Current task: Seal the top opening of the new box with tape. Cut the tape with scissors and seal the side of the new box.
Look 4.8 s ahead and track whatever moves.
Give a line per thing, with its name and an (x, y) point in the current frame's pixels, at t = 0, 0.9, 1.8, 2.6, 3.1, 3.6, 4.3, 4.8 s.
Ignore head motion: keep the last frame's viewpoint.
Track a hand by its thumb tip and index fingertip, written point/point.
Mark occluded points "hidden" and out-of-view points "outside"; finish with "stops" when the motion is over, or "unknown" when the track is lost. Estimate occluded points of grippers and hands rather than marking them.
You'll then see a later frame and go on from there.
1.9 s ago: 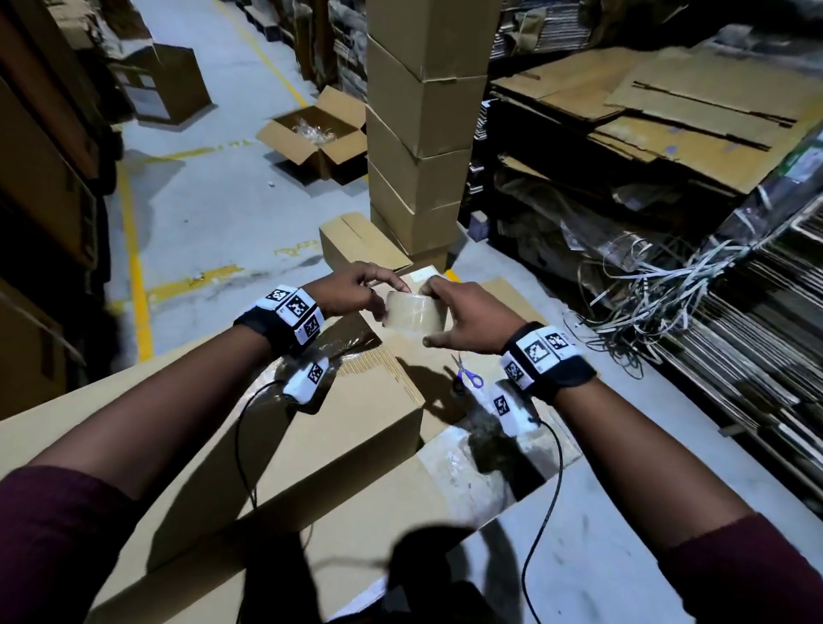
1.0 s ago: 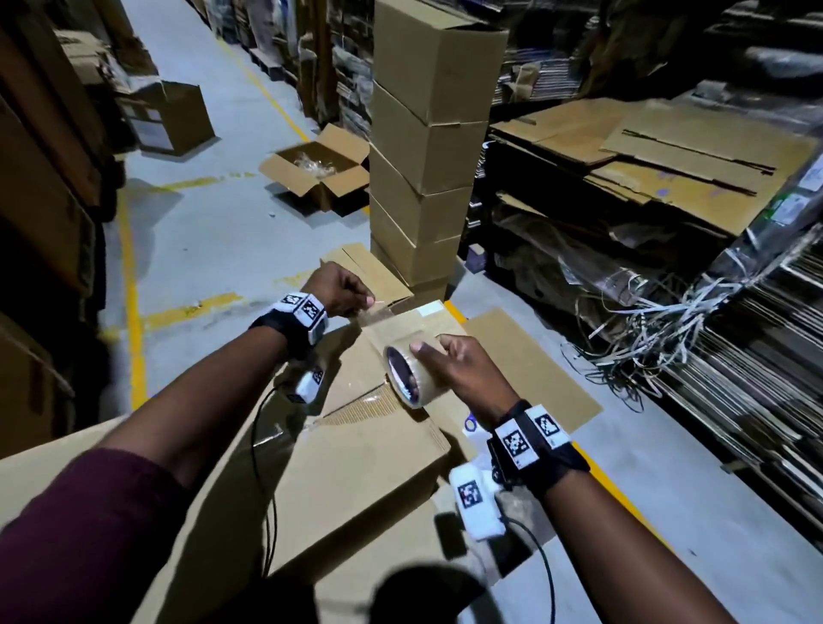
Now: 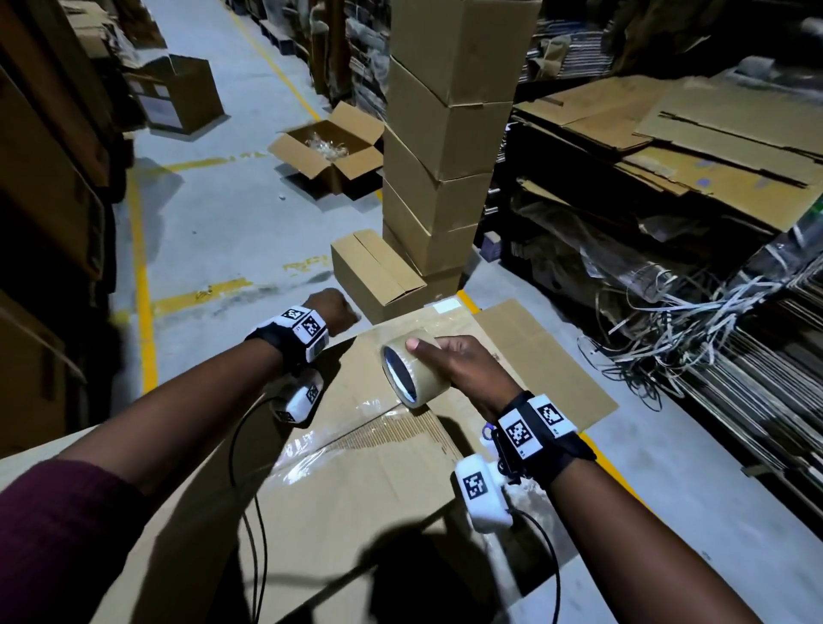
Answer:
roll of clear packing tape: (414, 371) (502, 527) (472, 541) stops
small blue-handled scissors: (489, 432) (489, 432) (489, 432) (489, 432) (489, 432) (489, 432) (495, 411) (483, 428)
left hand: (361, 319)/(346, 321) (383, 325)/(359, 335) (396, 370)/(372, 329) (367, 337)/(370, 331) (361, 338)/(377, 344) (368, 352)/(344, 341) (378, 396)/(355, 376) (441, 475)/(413, 502)
right hand: (408, 342)/(413, 370) (496, 467)/(516, 504) (478, 483)/(498, 461) (378, 352)/(392, 360) (396, 390)/(434, 442) (404, 543)/(424, 414) (493, 422)/(505, 423) (474, 435)/(488, 435)

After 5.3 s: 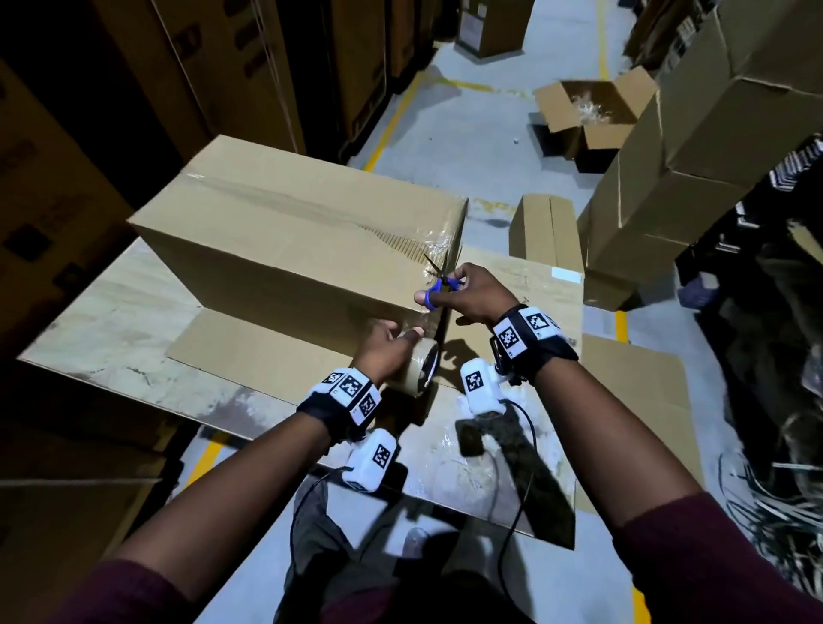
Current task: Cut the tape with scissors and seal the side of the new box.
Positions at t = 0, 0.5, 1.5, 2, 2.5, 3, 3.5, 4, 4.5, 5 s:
roll of clear packing tape: (418, 367) (402, 387) (391, 392) (414, 413) (479, 436) (483, 450) (485, 458) stops
small blue-handled scissors: (441, 282) (465, 347) (456, 362) (492, 386) (535, 400) (537, 406) stops
left hand: (419, 326)/(397, 326) (413, 360)/(420, 356) (417, 348)/(412, 361) (427, 374)/(430, 389) (496, 413)/(498, 413) (503, 431)/(488, 413) (501, 424)/(487, 427) (503, 423)/(492, 421) (427, 279)/(423, 285) (426, 317)/(421, 285)
right hand: (420, 293)/(447, 285) (457, 359)/(452, 349) (456, 374)/(445, 370) (496, 402)/(516, 396) (533, 414)/(532, 421) (511, 412)/(507, 415) (503, 425)/(501, 431) (507, 416)/(529, 419) (440, 304)/(440, 301) (424, 324)/(432, 323)

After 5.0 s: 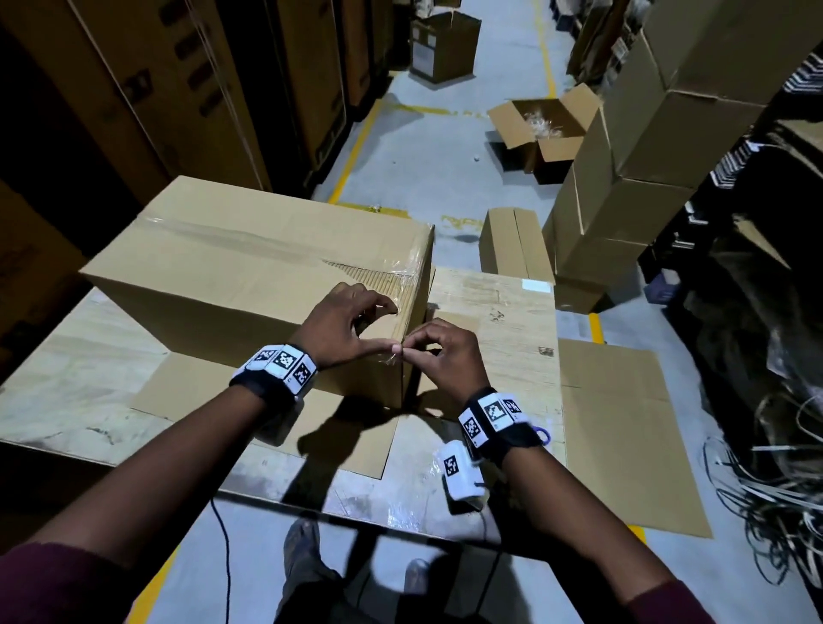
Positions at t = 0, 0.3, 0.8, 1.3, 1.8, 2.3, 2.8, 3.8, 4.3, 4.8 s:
roll of clear packing tape: (476, 481) (476, 481) (476, 481) hidden hidden hidden hidden (477, 466) (517, 443) (481, 321)
long brown cardboard box: (264, 277) (264, 277) (280, 270) (293, 261) (299, 281) (255, 290) (221, 292) (233, 278) stops
left hand: (401, 347)/(393, 313) (403, 365)/(387, 315) (378, 343)/(382, 294) (181, 257)/(193, 250) (199, 262)/(192, 206) (179, 249)/(194, 244) (326, 275)/(313, 244) (468, 429)/(442, 461) (508, 410)/(505, 422) (477, 258)/(470, 266)
right hand: (400, 353)/(407, 351) (437, 329)/(420, 323) (371, 249)/(407, 220) (305, 289)/(320, 282) (208, 342)/(215, 291) (246, 264)/(279, 239) (350, 257)/(379, 238) (462, 465)/(496, 461) (499, 470)/(527, 445) (478, 324)/(479, 332)

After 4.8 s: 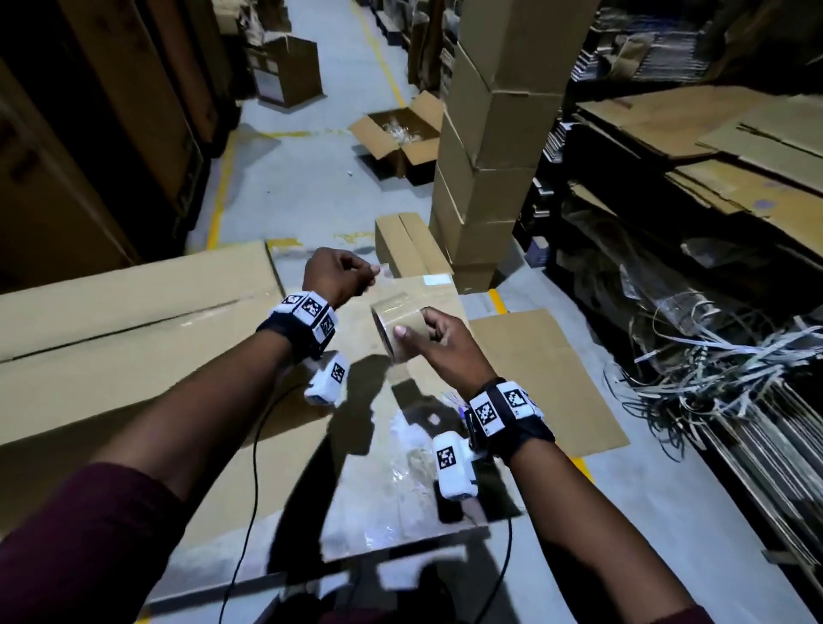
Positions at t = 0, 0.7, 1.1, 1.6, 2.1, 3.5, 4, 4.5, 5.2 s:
roll of clear packing tape: (400, 327) (258, 287) (263, 291) (267, 294) (292, 345) (312, 413) stops
left hand: (380, 271)/(375, 280) (252, 241)/(250, 240) (252, 249)/(250, 245) (270, 248)/(266, 251) (274, 243)/(262, 257) (264, 270)/(267, 243) (261, 255)/(275, 247) (250, 254)/(271, 265) (300, 340)/(298, 335)
right hand: (398, 330)/(401, 337) (273, 258)/(279, 286) (258, 256)/(289, 297) (259, 254)/(285, 305) (288, 304)/(306, 339) (291, 306)/(277, 309) (267, 277)/(283, 274) (268, 284)/(288, 308) (463, 432)/(469, 409)

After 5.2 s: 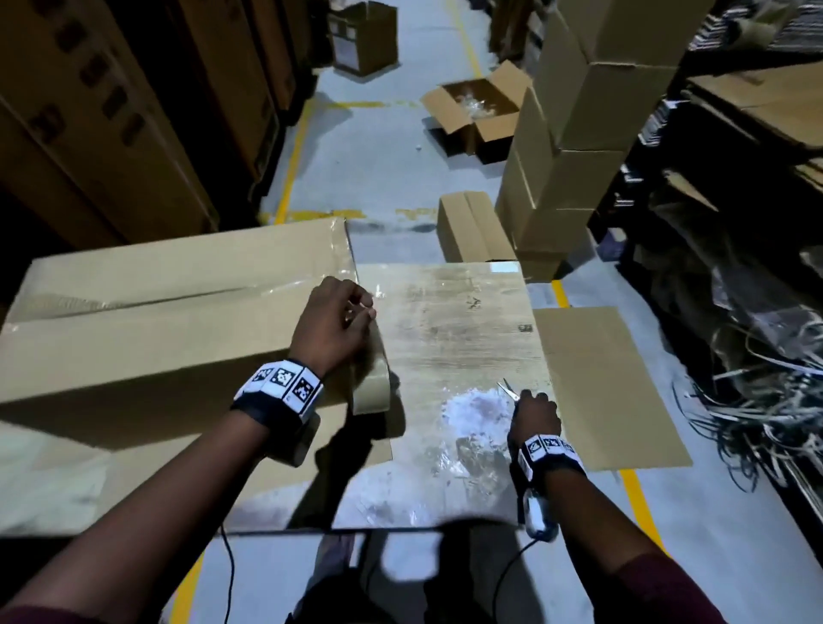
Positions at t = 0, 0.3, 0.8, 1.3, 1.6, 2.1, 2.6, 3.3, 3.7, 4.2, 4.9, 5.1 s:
roll of clear packing tape: (372, 386) (371, 382) (379, 391) (370, 401) (371, 402) (364, 409) (395, 426) (467, 422) (459, 450) stops
small blue-handled scissors: (513, 395) (518, 407) (448, 364) (407, 343) (399, 341) (407, 351) (466, 383) hidden hidden (509, 403) stops
left hand: (369, 315)/(367, 310) (371, 360)/(342, 365) (375, 367)/(368, 361) (381, 362)/(379, 368) (381, 360)/(381, 368) (378, 370)/(379, 377) (400, 382)/(407, 396) (481, 404)/(480, 395) (480, 412)/(461, 421) (459, 411)/(461, 414) (429, 350)/(430, 352) (339, 301)/(341, 303)
right hand: (516, 426)/(525, 404) (524, 424)/(532, 418) (453, 376)/(438, 366) (416, 353)/(393, 351) (413, 345)/(393, 349) (416, 361)/(398, 358) (474, 394)/(489, 384) (473, 386)/(474, 386) (472, 392)/(473, 395) (460, 410)/(462, 414) (412, 335)/(409, 333) (367, 304)/(365, 299)

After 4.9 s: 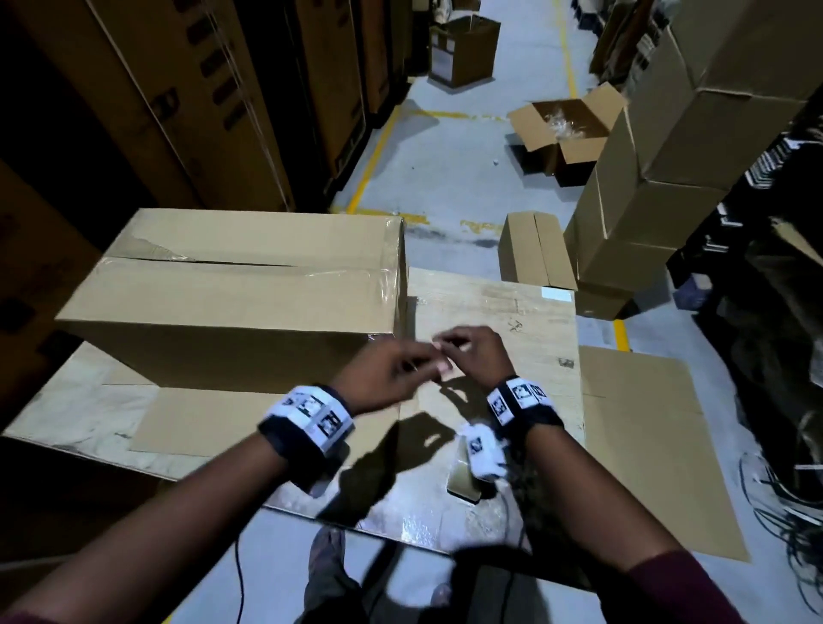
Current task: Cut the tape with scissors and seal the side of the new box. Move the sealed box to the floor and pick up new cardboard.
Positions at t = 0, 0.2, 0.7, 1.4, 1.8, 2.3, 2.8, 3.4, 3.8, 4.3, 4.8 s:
long brown cardboard box: (244, 293) (244, 293) (244, 293) (244, 293) (230, 303) (254, 268) (265, 239) (224, 268) (261, 265) (291, 251) (278, 239)
left hand: (444, 366)/(445, 368) (365, 300)/(369, 302) (383, 327)/(380, 312) (371, 341)/(362, 305) (335, 338)/(323, 283) (358, 280)/(356, 231) (268, 330)/(307, 289) (346, 116)/(333, 103) (326, 240)/(335, 196) (161, 231)/(85, 229) (169, 253)/(204, 259)
right hand: (437, 347)/(434, 345) (395, 308)/(394, 303) (392, 343)/(395, 337) (347, 253)/(363, 213) (342, 248)/(358, 233) (382, 237)/(416, 208) (373, 242)/(409, 250) (341, 283)/(411, 244) (346, 288)/(392, 281) (248, 321)/(287, 265) (266, 316)/(262, 291)

